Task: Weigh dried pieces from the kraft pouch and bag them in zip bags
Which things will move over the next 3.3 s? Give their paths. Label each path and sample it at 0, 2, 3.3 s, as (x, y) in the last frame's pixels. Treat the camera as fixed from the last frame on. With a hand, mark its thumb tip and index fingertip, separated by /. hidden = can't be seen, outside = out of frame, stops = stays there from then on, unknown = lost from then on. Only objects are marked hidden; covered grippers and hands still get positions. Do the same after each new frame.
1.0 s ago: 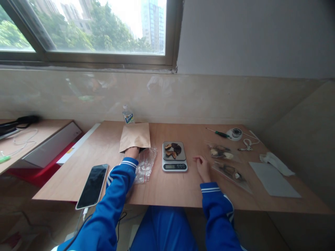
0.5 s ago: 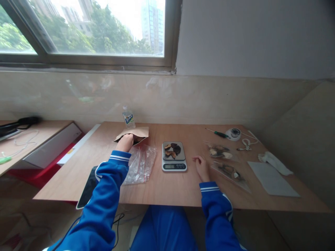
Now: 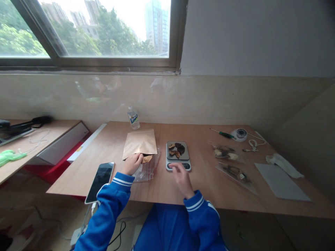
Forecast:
tan dried piece: (147, 159) (185, 155) (185, 155)
left hand: (142, 155)/(141, 162) (145, 164)/(148, 158) (143, 169)/(145, 164)
right hand: (174, 169)/(170, 167) (203, 170)/(199, 169) (203, 171)/(199, 170)

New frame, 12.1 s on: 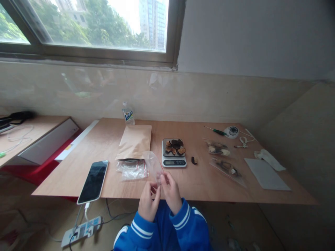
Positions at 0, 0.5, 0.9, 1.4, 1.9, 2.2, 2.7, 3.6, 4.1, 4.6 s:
clear zip bag: (153, 167) (154, 177) (161, 176) (163, 161) (163, 159) (162, 161) (162, 164) (163, 171) stops
bunch of brown dried pieces: (174, 147) (174, 147) (174, 147) (174, 147) (174, 147) (174, 147) (172, 147) (166, 159) (160, 165) (159, 165)
tan dried piece: (182, 150) (182, 150) (182, 150) (181, 149) (181, 147) (163, 160) hidden hidden hidden hidden
left hand: (159, 188)/(158, 187) (158, 185)/(161, 186) (156, 181)/(156, 188) (158, 161)/(158, 169) (159, 159)/(159, 167) (156, 160)/(157, 168) stops
right hand: (161, 177)/(158, 175) (163, 185)/(158, 183) (175, 178)/(173, 183) (181, 152)/(180, 146) (180, 150)/(183, 144) (170, 153)/(167, 147) (172, 151)/(171, 145) (166, 159)/(159, 153) (169, 144)/(169, 137) (169, 144)/(167, 141)

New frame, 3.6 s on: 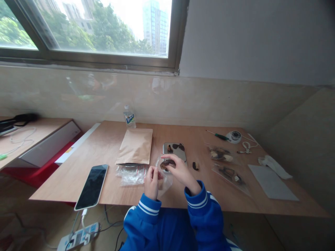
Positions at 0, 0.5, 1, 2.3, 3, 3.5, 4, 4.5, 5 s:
clear zip bag: (163, 176) (163, 175) (163, 175) (155, 175) (159, 175) (161, 175) (163, 175) (174, 176) (173, 174)
bunch of brown dried pieces: (167, 165) (160, 171) (160, 170) (153, 172) (157, 170) (158, 170) (160, 172) (174, 179) (173, 177)
left hand: (158, 167)/(159, 174) (157, 168)/(159, 176) (157, 167)/(158, 175) (147, 169)/(150, 177) (151, 169)/(154, 176) (153, 168)/(155, 176) (156, 172)/(158, 178) (164, 170)/(164, 164) (162, 168)/(164, 163)
right hand: (167, 165)/(160, 158) (170, 149)/(170, 142) (170, 148)/(168, 145) (164, 150)/(163, 148) (182, 148)/(180, 146) (173, 159)/(169, 153) (166, 182)/(168, 165) (186, 175)/(179, 168) (190, 169)/(186, 166)

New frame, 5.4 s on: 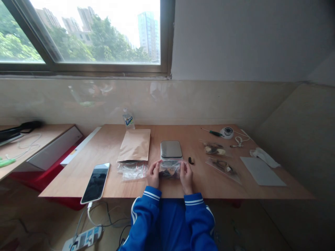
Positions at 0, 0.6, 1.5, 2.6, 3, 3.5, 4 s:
bunch of brown dried pieces: (169, 172) (169, 179) (167, 176) stops

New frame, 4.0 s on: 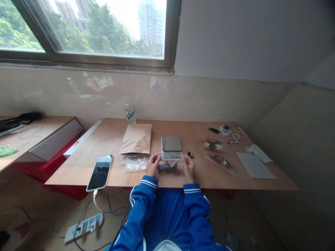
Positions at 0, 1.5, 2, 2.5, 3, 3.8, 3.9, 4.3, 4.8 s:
clear zip bag: (170, 165) (167, 165) (168, 167) (168, 166) (167, 168) (161, 168) (161, 169) (172, 173) (217, 154)
bunch of brown dried pieces: (169, 167) (167, 167) (168, 168) (168, 168) (167, 171) (160, 171) (161, 171) (171, 177) (215, 156)
left hand: (161, 156)/(160, 155) (165, 159)/(165, 160) (166, 160)/(166, 161) (162, 160)/(163, 160) (163, 161)/(164, 160) (148, 157)/(152, 161) (147, 157)/(151, 160) (159, 160)/(162, 162) (159, 162)/(162, 165)
right hand: (182, 157)/(181, 155) (170, 158)/(169, 160) (170, 157)/(167, 160) (174, 160)/(172, 164) (170, 160)/(169, 163) (173, 161)/(169, 164) (174, 161)/(169, 164) (186, 165)/(180, 164) (227, 148)/(234, 146)

